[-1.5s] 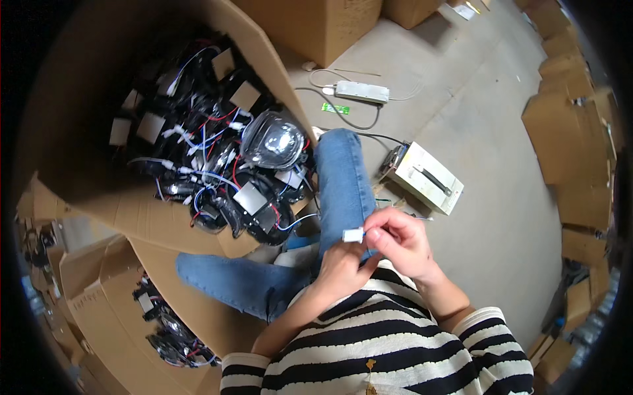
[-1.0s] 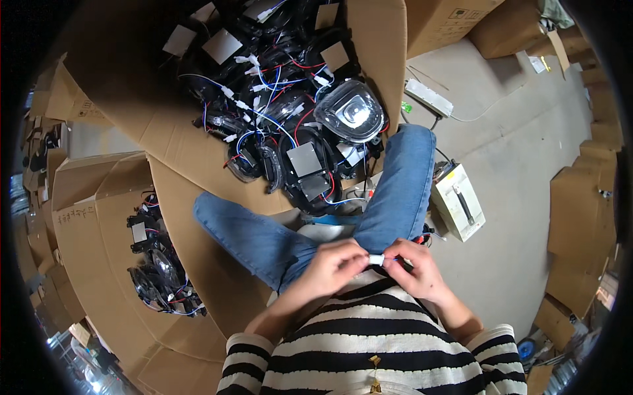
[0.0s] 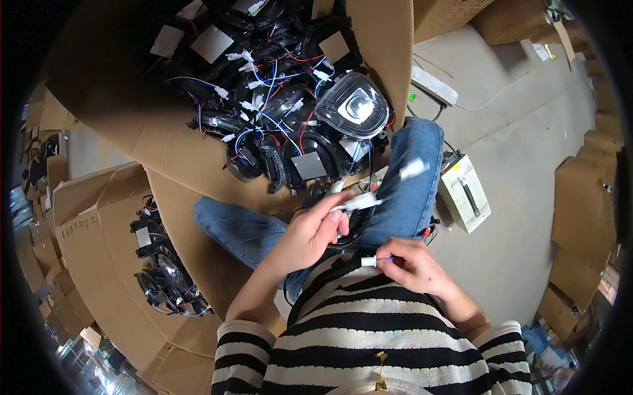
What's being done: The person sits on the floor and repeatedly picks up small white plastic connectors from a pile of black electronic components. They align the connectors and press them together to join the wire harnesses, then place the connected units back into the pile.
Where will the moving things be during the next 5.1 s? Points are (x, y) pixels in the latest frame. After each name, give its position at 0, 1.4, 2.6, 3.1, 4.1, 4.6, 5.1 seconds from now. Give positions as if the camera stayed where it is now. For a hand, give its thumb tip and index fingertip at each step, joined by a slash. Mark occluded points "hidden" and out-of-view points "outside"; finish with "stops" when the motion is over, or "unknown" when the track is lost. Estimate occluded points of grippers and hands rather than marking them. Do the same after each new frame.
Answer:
test lead with white plug: (369, 262) (385, 267) (419, 280) (422, 283) (412, 282) (440, 266) (399, 269)
black lamp with wires: (341, 222) (337, 224) (330, 227) (337, 224) (329, 223) (296, 237) (147, 258)
left hand: (337, 211)/(352, 199) (362, 275)/(359, 285) (353, 277)/(361, 273) (350, 274)/(355, 261) (368, 293)/(370, 288) (224, 330)/(222, 323) (224, 228)/(209, 218)
right hand: (382, 263)/(381, 258) (398, 270)/(402, 267) (431, 279)/(431, 277) (432, 282)/(432, 278) (425, 283)/(425, 276) (443, 269)/(443, 265) (410, 270)/(410, 268)

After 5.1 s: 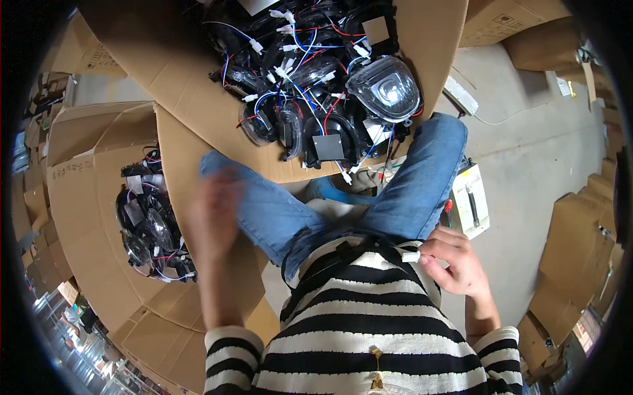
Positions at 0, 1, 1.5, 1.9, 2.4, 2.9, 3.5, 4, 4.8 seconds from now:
test lead with white plug: (411, 257) (386, 252) (384, 247) (405, 253) (388, 220) (422, 243) (439, 239) (406, 247) (420, 239)
black lamp with wires: (330, 141) (326, 166) (336, 165) (326, 175) (335, 173) (325, 168) (330, 182) (345, 187) (118, 217)
left hand: (226, 189)/(212, 176) (319, 161)/(326, 150) (355, 212)/(375, 182) (358, 232)/(375, 199) (355, 224)/(373, 184) (336, 209)/(344, 202) (338, 226)/(331, 239) (346, 242)/(338, 254) (119, 232)/(105, 221)
right hand: (423, 259)/(424, 257) (399, 253)/(400, 252) (398, 248)/(398, 245) (422, 257)/(421, 256) (406, 225)/(407, 225) (435, 245)/(434, 244) (447, 240)/(446, 236) (420, 253)/(426, 244) (433, 241)/(434, 238)

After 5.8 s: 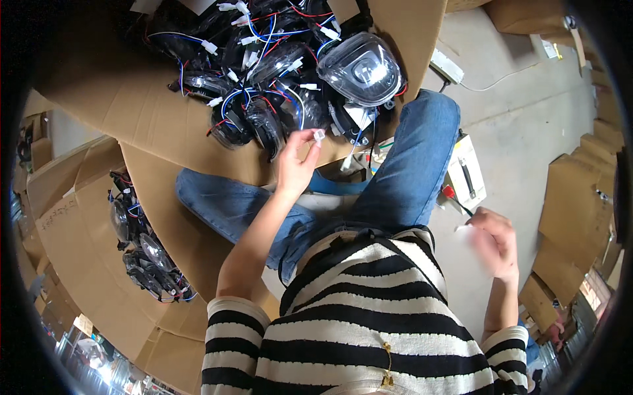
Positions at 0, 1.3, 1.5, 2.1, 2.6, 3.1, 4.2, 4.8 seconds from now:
test lead with white plug: (463, 232) (382, 252) (382, 248) (378, 263) (369, 273) (379, 274) (433, 237) (383, 265)
black lamp with wires: (315, 117) (339, 184) (345, 186) (336, 199) (357, 192) (363, 185) (244, 255) (317, 238)
left hand: (319, 144)/(316, 135) (347, 241)/(349, 228) (348, 242)/(351, 230) (353, 260)/(353, 251) (377, 264)/(378, 247) (319, 180)/(329, 180) (330, 244)/(351, 225) (343, 264)/(339, 270)
right hand: (468, 235)/(468, 236) (394, 255)/(394, 252) (399, 252)/(401, 250) (397, 268)/(399, 265) (387, 274)/(381, 265) (387, 272)/(385, 268) (449, 248)/(444, 242) (404, 263)/(403, 261)

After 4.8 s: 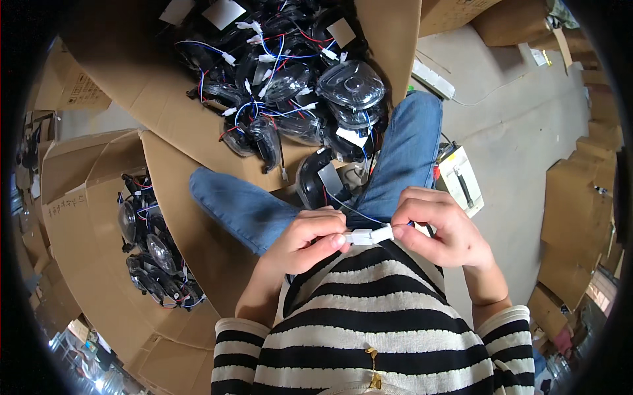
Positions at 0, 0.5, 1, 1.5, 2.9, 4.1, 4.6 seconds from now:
test lead with white plug: (382, 234) (402, 190) (379, 224) (367, 222) (448, 193) (359, 206) (359, 198)
black lamp with wires: (319, 180) (320, 164) (114, 250) (129, 244) stops
black lamp with wires: (265, 143) (265, 143) (265, 143) (267, 137) (290, 156) (302, 168) (317, 181)
left hand: (345, 237)/(341, 247) (288, 212)/(294, 222) (93, 269)/(81, 264) (269, 125)/(247, 126) (318, 157)/(320, 140) (329, 212)/(339, 175) (343, 222)/(349, 177)
right hand: (401, 231)/(400, 230) (414, 190)/(411, 185) (395, 222)/(394, 217) (381, 218)/(380, 216) (460, 195)/(458, 189) (371, 207)/(375, 206) (377, 197)/(377, 196)

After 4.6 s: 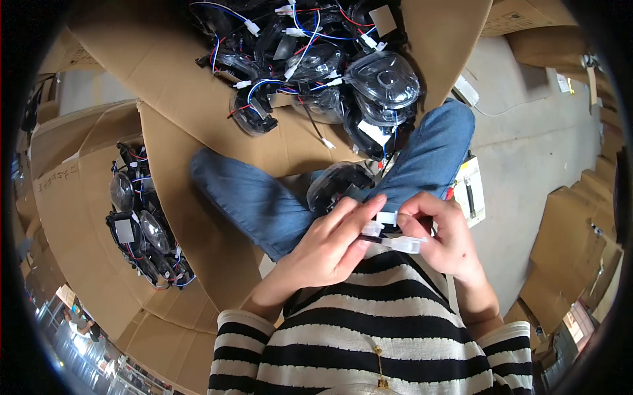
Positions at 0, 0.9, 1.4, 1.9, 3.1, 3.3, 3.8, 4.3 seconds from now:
test lead with white plug: (387, 218) (395, 256) (417, 258) (408, 246) (419, 233) (413, 233) (402, 229) (402, 225)
black lamp with wires: (339, 186) (338, 189) (323, 183) (327, 176) (130, 242) stops
black lamp with wires: (252, 112) (252, 112) (252, 112) (252, 112) (252, 112) (252, 112) (254, 102) (265, 106)
left hand: (365, 240)/(381, 196) (377, 270)/(385, 246) (357, 255)/(368, 247) (357, 246)/(367, 237) (217, 166)/(215, 163) (237, 115)/(245, 118) (265, 102)/(254, 95) (274, 101)/(264, 100)
right hand: (406, 221)/(405, 220) (407, 260)/(406, 258) (430, 257)/(430, 256) (422, 250)/(422, 252) (430, 234)/(431, 235) (424, 237)/(424, 238) (414, 230)/(414, 230) (414, 225)/(412, 226)

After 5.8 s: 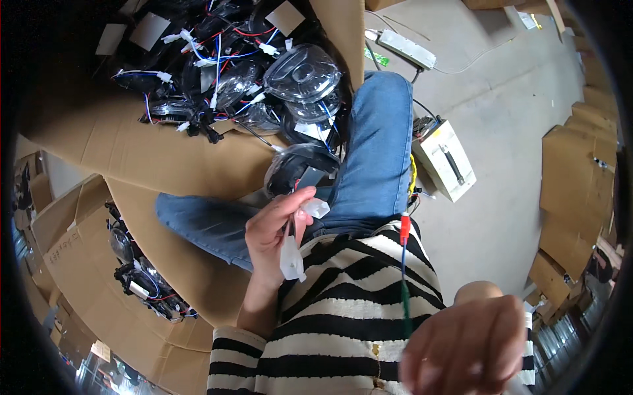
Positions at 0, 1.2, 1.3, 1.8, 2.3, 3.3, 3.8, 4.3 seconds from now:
test lead with white plug: (410, 341) (359, 232) (361, 237) (360, 248) (346, 246) (489, 282) (534, 289) (530, 291)
black lamp with wires: (302, 173) (254, 193) (247, 191) (271, 187) (260, 175) (114, 231) stops
left hand: (306, 210)/(312, 187) (287, 228)/(295, 213) (284, 229)/(292, 220) (294, 239)/(299, 237) (291, 251)/(296, 250) (235, 180)/(240, 165) (333, 163)/(334, 157) (290, 132)/(303, 126)
right hand: (499, 383)/outside (377, 235)/(375, 237) (380, 239)/(378, 240) (378, 246)/(381, 242) (372, 247)/(372, 243) unknown

